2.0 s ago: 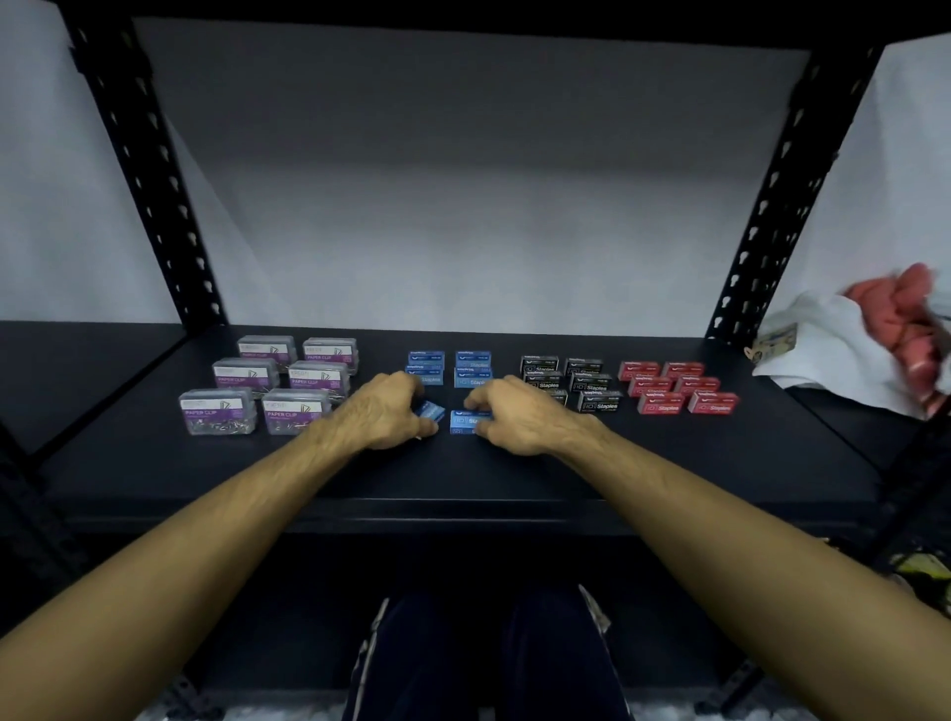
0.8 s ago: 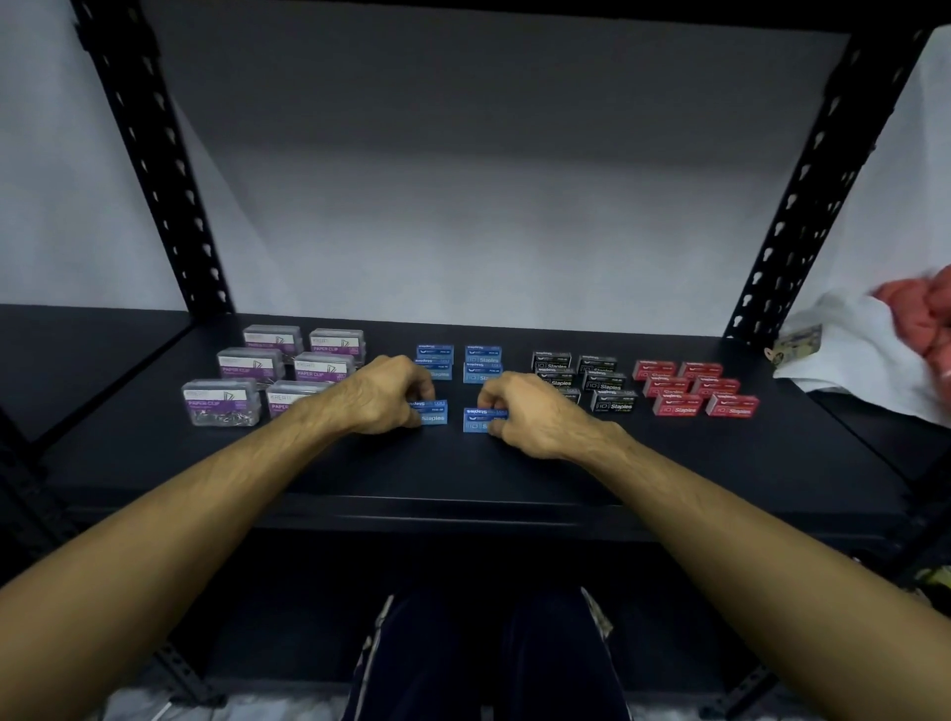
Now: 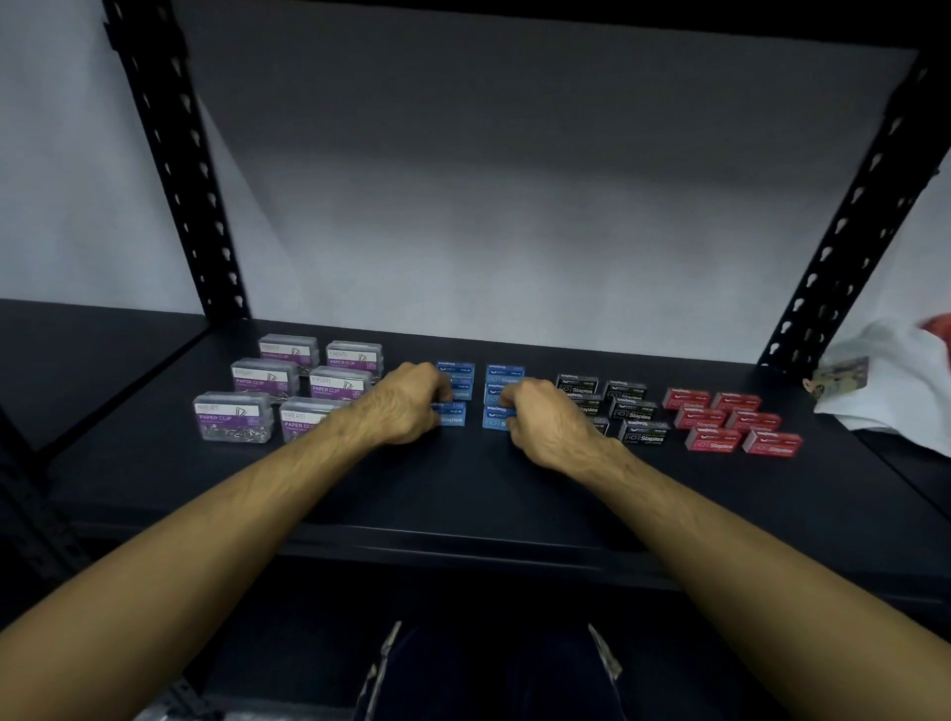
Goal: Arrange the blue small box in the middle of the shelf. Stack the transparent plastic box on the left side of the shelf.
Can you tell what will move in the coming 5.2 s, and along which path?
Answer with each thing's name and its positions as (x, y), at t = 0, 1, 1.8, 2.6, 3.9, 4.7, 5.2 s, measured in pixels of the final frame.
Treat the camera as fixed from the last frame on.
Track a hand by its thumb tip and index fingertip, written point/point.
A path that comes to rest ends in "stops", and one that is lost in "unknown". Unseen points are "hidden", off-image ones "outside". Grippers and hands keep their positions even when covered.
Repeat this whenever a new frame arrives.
blue staple box: (447, 415) hidden (423, 410) stops
clear plastic box with purple label: (233, 418) (233, 418) (250, 416) (256, 415) (256, 415) (262, 419) (272, 415)
clear plastic box with purple label: (309, 418) (312, 425) (324, 421) (323, 420) (323, 420) (321, 423) (328, 416)
left hand: (438, 413)/(445, 401) (245, 386)/(237, 381) (241, 411)/(257, 392) (238, 360)/(242, 347) (275, 365)/(286, 369) (257, 433)/(293, 373) (265, 425)/(296, 381)
right hand: (519, 415)/(509, 410) (311, 411)/(316, 372) (321, 418)/(326, 385) (312, 377)/(331, 362) (334, 371)/(321, 373) (315, 431)/(322, 364) (324, 423)/(325, 362)

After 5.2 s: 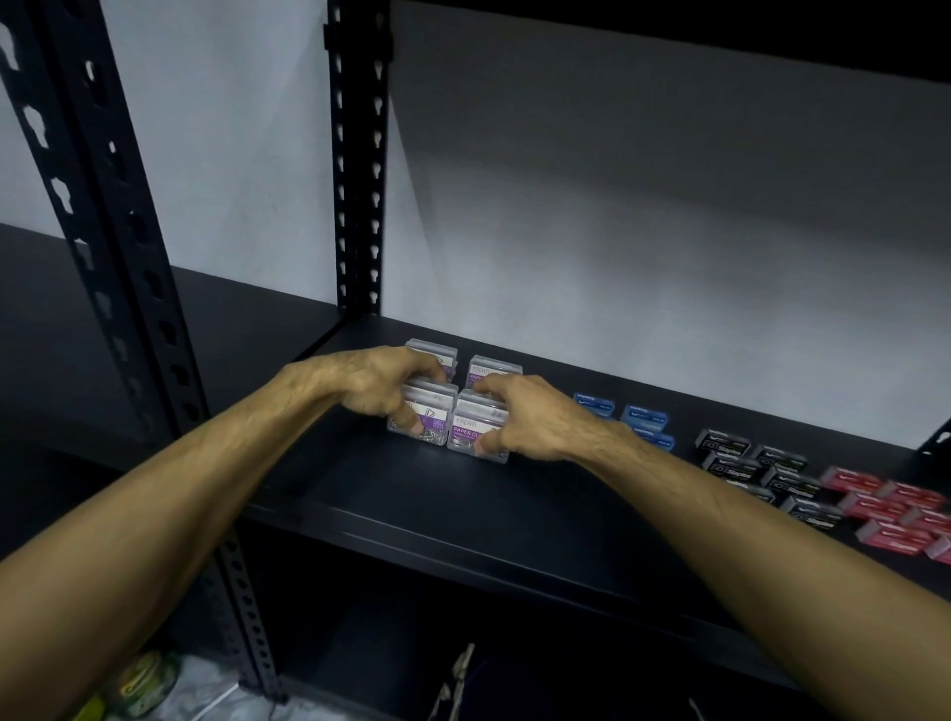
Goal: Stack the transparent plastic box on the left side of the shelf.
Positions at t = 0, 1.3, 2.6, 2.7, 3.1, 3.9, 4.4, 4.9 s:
clear plastic box with purple label: (435, 355) (435, 361) (442, 382) (443, 382) (441, 382) (445, 376) stops
clear plastic box with purple label: (495, 369) (490, 376) (489, 390) (489, 390) (490, 386) stops
left hand: (414, 433)/(442, 392) (446, 332)/(448, 332) (457, 363)/(458, 379) (455, 363)/(456, 380) (463, 376)/(460, 344) (417, 426)/(456, 365) stops
right hand: (475, 443)/(475, 378) (498, 343)/(489, 340) (502, 374)/(486, 369) (503, 376)/(485, 369) (467, 391)/(482, 353) (475, 435)/(480, 368) stops

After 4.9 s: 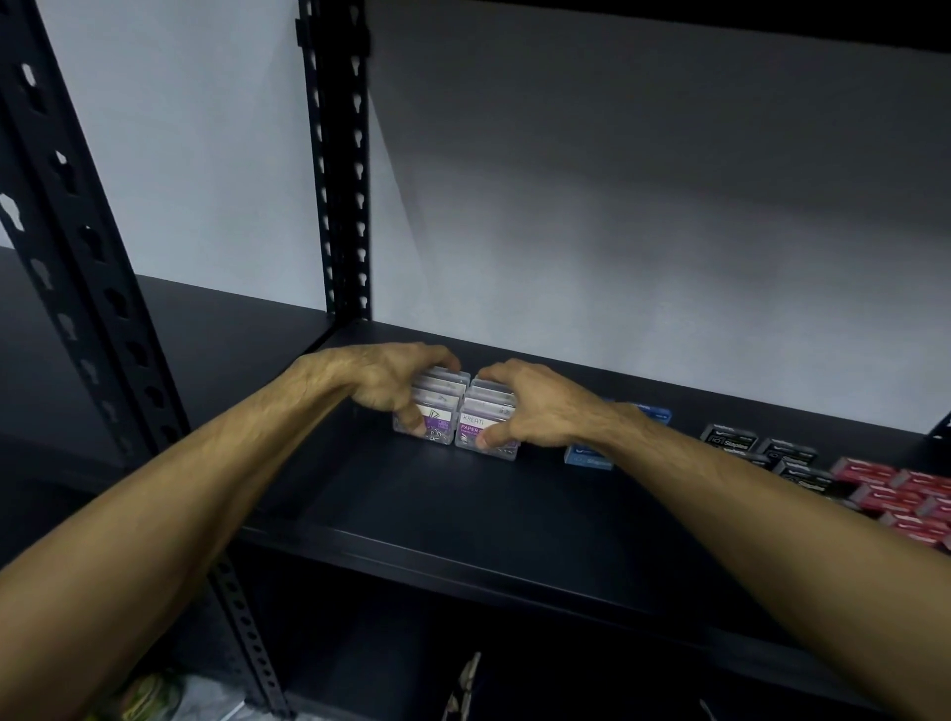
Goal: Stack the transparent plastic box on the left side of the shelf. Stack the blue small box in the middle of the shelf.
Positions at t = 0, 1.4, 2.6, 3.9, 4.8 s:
blue staple box: (587, 456) (587, 456) (608, 469) (596, 469) (596, 469)
blue staple box: (587, 427) (587, 427) hidden (592, 426) (596, 448)
blue staple box: hidden (664, 442) (664, 442) (648, 437) (647, 457)
clear plastic box with purple label: (484, 436) (546, 450) stops
clear plastic box with purple label: (487, 407) hidden (540, 418) stops
clear plastic box with purple label: (492, 391) hidden (541, 394) stops
left hand: (419, 432)/(457, 367) (614, 411)/(619, 390) (614, 467)/(621, 454) (603, 417)/(603, 418) (612, 440)/(618, 439)
right hand: (475, 440)/(478, 373) (669, 435)/(658, 411) (650, 479)/(633, 462) (661, 431)/(638, 417) (665, 448)/(634, 440)

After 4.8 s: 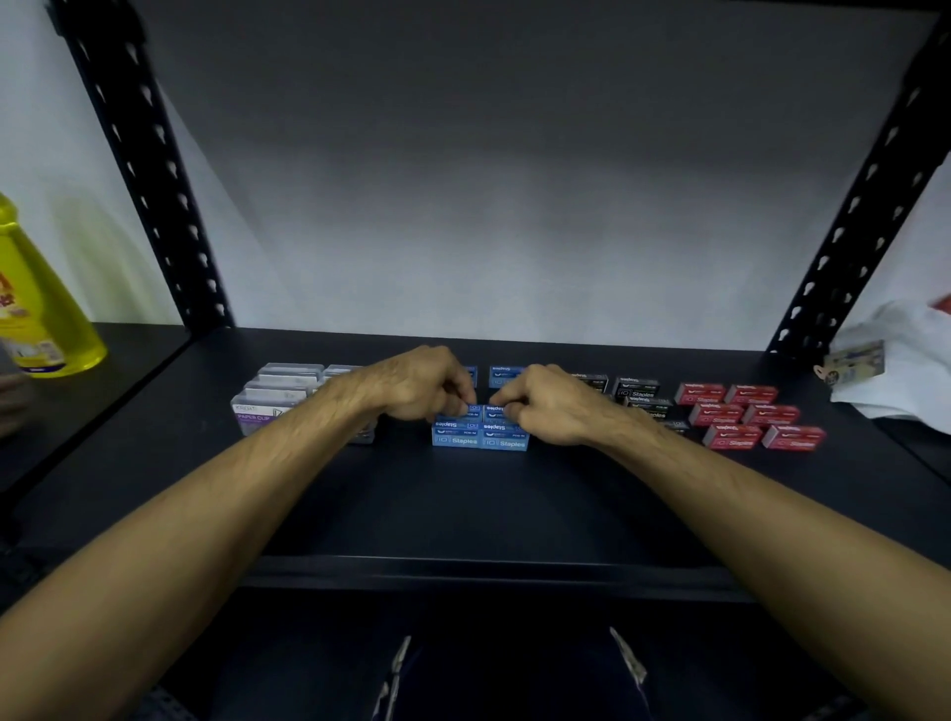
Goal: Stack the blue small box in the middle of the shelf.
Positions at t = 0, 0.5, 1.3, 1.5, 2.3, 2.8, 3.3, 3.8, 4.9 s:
blue staple box: (470, 375) (470, 375) (470, 375) (470, 375) (470, 375) (470, 375) (459, 376) (443, 397) (450, 406)
blue staple box: (505, 376) (505, 376) (505, 376) (505, 376) (505, 376) (505, 376) (501, 375) (494, 397) (484, 406)
left hand: (466, 406)/(475, 404) (466, 403)/(474, 408) (462, 439)/(468, 418) (461, 439)/(466, 418) (457, 442)/(462, 420) (465, 355)/(469, 345) (460, 367)/(468, 363) (446, 385)/(455, 384) (454, 394)/(464, 400)
right hand: (513, 405)/(489, 403) (507, 404)/(488, 399) (498, 439)/(494, 416) (496, 438)/(488, 414) (490, 437)/(482, 416) (511, 360)/(510, 333) (518, 373)/(498, 360) (509, 388)/(490, 384) (483, 400)/(482, 412)

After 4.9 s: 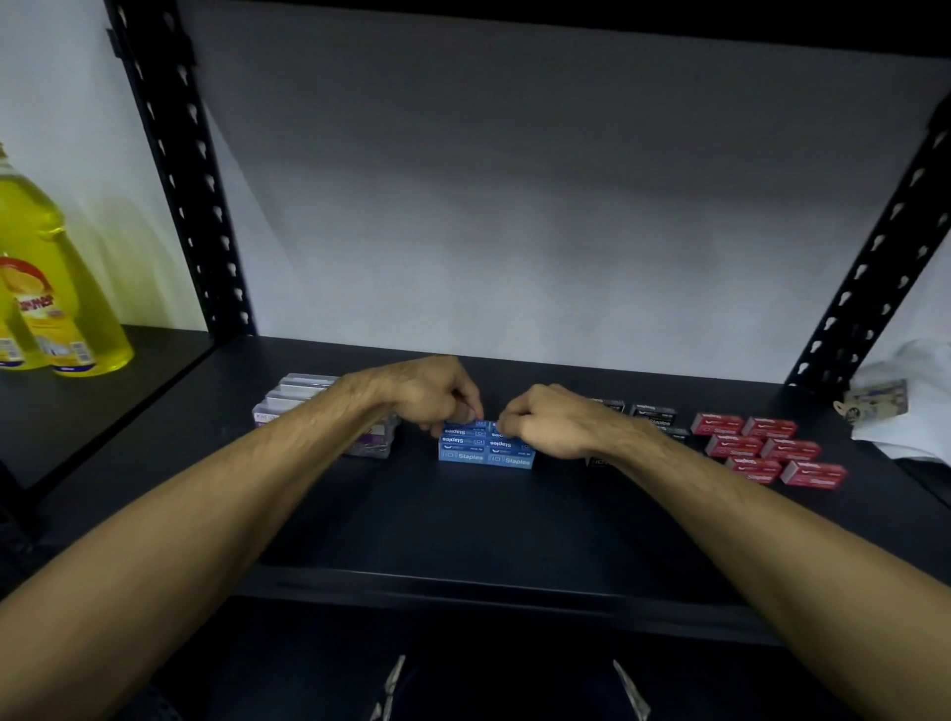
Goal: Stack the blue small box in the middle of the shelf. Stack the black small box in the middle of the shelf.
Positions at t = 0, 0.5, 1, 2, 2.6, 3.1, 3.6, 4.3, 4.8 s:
blue staple box: (462, 452) (469, 455) (470, 454) hidden (570, 457) stops
blue staple box: (504, 428) (507, 431) (506, 430) (567, 446) stops
black staple box: (691, 463) (691, 463) (691, 463) (691, 463) (679, 464) (663, 463) stops
black staple box: (670, 433) (670, 433) (670, 433) (670, 433) (670, 433) (670, 433) (665, 435) (659, 437) (649, 438)
left hand: (470, 412)/(480, 420) (465, 461)/(477, 432) (467, 459)/(477, 431) (609, 419)/(607, 407) (620, 456)/(621, 447) (621, 456)/(621, 447) (639, 444)/(624, 435) (617, 417)/(617, 417) (618, 424)/(615, 428)
right hand: (499, 421)/(498, 433) (502, 463)/(501, 435) (501, 461)/(501, 435) (657, 419)/(639, 398) (683, 459)/(666, 442) (667, 457)/(653, 444) (661, 454)/(656, 431) (670, 419)/(648, 418) (652, 423)/(632, 419)

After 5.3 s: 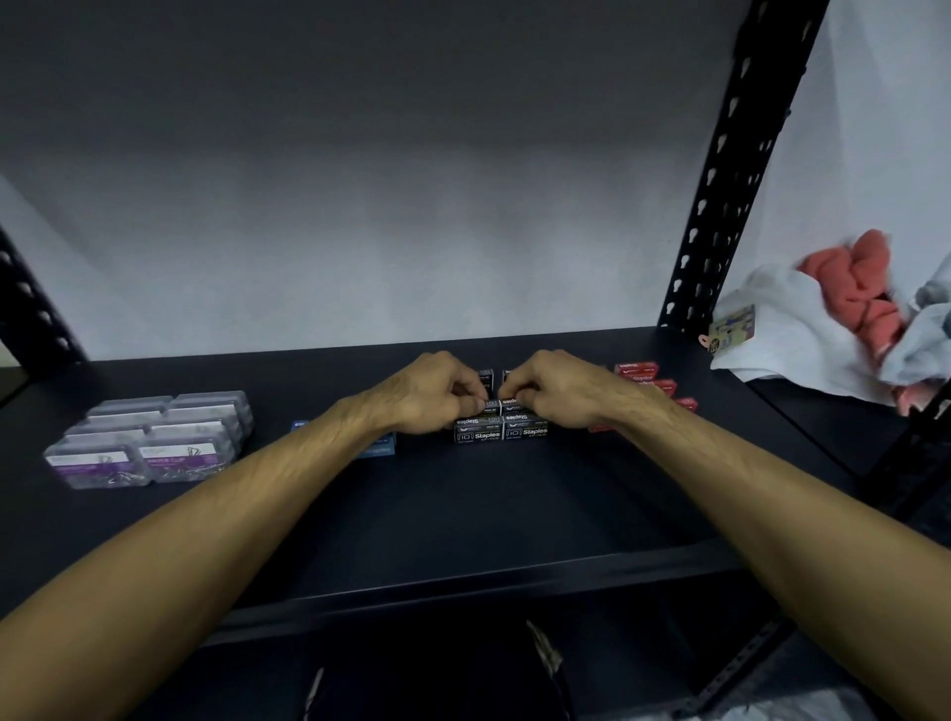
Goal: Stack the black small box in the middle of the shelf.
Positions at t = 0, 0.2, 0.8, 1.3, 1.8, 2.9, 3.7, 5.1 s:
black staple box: (484, 379) (484, 379) (484, 379) (484, 379) (484, 379) (475, 386) (480, 400) (480, 405)
black staple box: (515, 379) (515, 379) (515, 379) (515, 379) (515, 379) (515, 384) (511, 398) (517, 403)
left hand: (484, 400)/(487, 404) (481, 403)/(488, 406) (489, 433)/(492, 413) (487, 435)/(487, 418) (468, 361)/(467, 362) (472, 376)/(474, 380) (473, 391)/(478, 399) (493, 437)/(478, 410)
right hand: (519, 392)/(496, 394) (520, 393)/(497, 396) (522, 435)/(500, 407) (517, 433)/(501, 404) (534, 358)/(514, 340) (531, 370)/(503, 369) (528, 388)/(491, 392) (514, 437)/(501, 411)

